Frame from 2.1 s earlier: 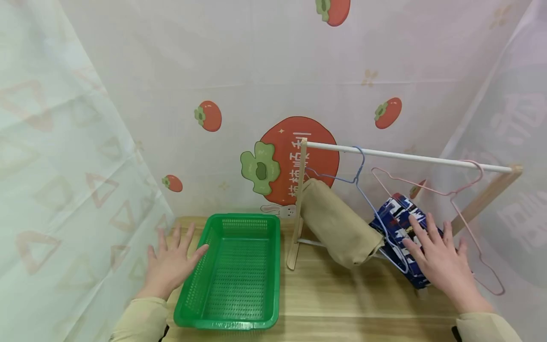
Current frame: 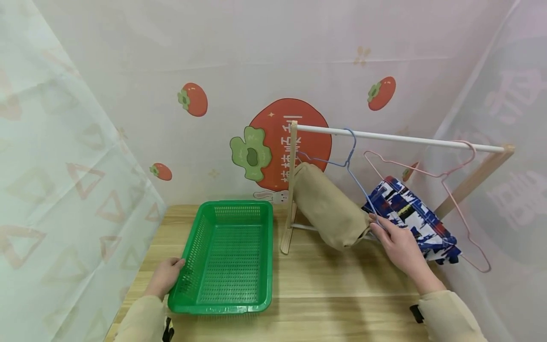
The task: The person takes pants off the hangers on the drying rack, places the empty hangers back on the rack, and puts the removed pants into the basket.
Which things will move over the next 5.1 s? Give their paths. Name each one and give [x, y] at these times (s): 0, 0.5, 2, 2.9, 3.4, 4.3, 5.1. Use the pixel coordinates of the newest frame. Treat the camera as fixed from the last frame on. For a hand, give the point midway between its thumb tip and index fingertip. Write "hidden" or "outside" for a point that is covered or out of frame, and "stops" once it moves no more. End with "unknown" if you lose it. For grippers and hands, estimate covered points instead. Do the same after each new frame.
khaki pants: [330, 208] [329, 208] [332, 210] [336, 208] [339, 206] [345, 212] [348, 223]
blue wire hanger: [344, 177] [343, 177] [344, 178] [351, 173] [356, 170] [367, 172] [372, 182]
right hand: [369, 221] [368, 223] [374, 225] [387, 220] [391, 218] [406, 223] [418, 233]

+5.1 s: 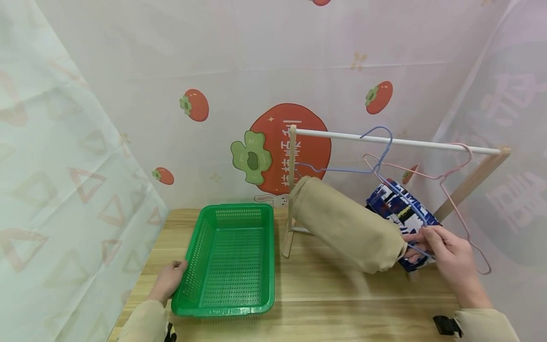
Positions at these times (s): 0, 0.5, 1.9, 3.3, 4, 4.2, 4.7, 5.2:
khaki pants: [347, 225] [348, 231] [347, 233] [344, 234] stops
blue wire hanger: [370, 184] [371, 188] [370, 190] [371, 192] stops
left hand: [179, 264] [193, 233] [314, 260] [359, 268] [359, 269] [360, 264] [367, 270] [363, 257]
right hand: [416, 234] [417, 238] [415, 241] [414, 248] [412, 253] stops

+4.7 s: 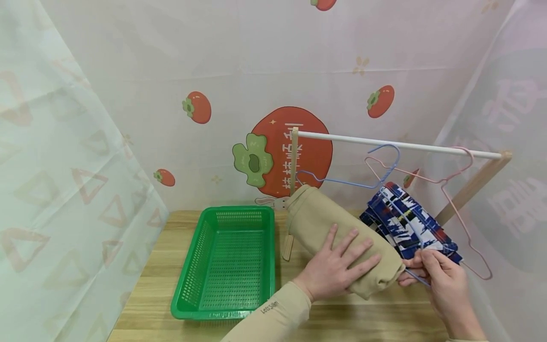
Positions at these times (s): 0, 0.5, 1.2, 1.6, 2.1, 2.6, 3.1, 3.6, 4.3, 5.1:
khaki pants: [344, 239] [343, 239] [341, 240] [340, 240] [339, 238] [341, 236] [345, 232] [340, 233] [337, 235] [311, 229]
blue wire hanger: [373, 198] [373, 198] [372, 199] [372, 199] [372, 200] [374, 200] [375, 201] [363, 204] [358, 209] [356, 213]
left hand: [369, 273] [365, 260] [350, 249] [342, 241] [343, 237] [349, 231] [351, 222] [345, 218] [334, 215] [308, 208]
right hand: [416, 258] [415, 259] [413, 260] [413, 261] [412, 261] [412, 261] [410, 261] [402, 259] [401, 260] [398, 265]

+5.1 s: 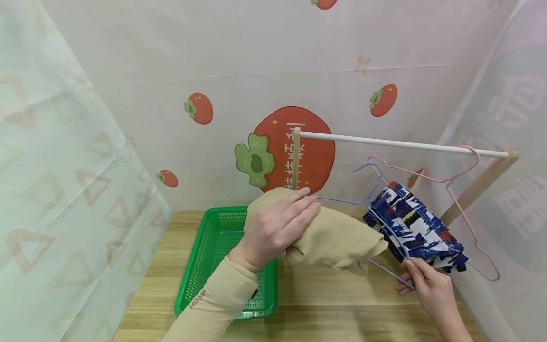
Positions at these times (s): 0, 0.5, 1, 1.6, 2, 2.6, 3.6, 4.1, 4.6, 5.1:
khaki pants: [313, 231] [293, 232] [282, 233] [268, 235] [259, 236] [252, 236] [240, 232] [232, 221] [227, 213] [224, 213]
blue wire hanger: [359, 214] [369, 216] [372, 208] [371, 195] [363, 191] [355, 183] stops
left hand: [309, 209] [291, 209] [278, 209] [263, 210] [255, 211] [247, 212] [233, 206] [228, 197] [224, 191] [223, 190]
right hand: [402, 267] [414, 271] [416, 261] [413, 246] [403, 241] [390, 233] [387, 228] [356, 259] [322, 293] [314, 327]

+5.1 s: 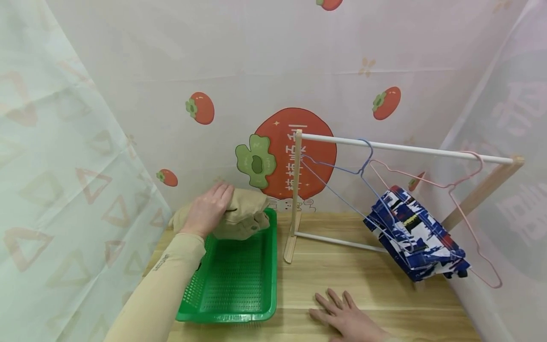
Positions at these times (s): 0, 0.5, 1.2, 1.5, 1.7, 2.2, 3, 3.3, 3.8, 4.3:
khaki pants: [224, 214] [223, 212] [229, 229] [229, 231] [228, 234] [226, 244] [232, 261] [232, 269] stops
left hand: [223, 191] [225, 191] [231, 215] [232, 222] [229, 229] [226, 251] [234, 287] [234, 292] [235, 294] [222, 265]

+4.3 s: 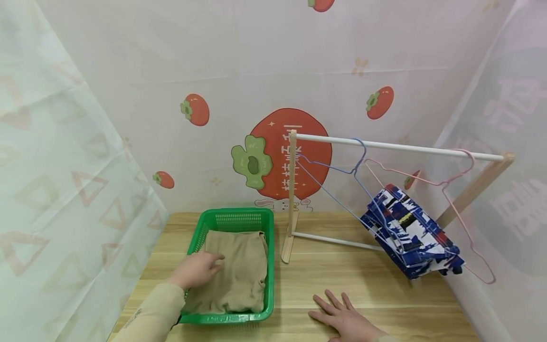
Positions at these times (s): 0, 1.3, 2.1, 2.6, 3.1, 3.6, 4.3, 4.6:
left hand: [219, 266] [180, 268] [180, 273] stops
right hand: [311, 331] [371, 276] [439, 244] [473, 223] [463, 231] [452, 248] [456, 251] [454, 252]

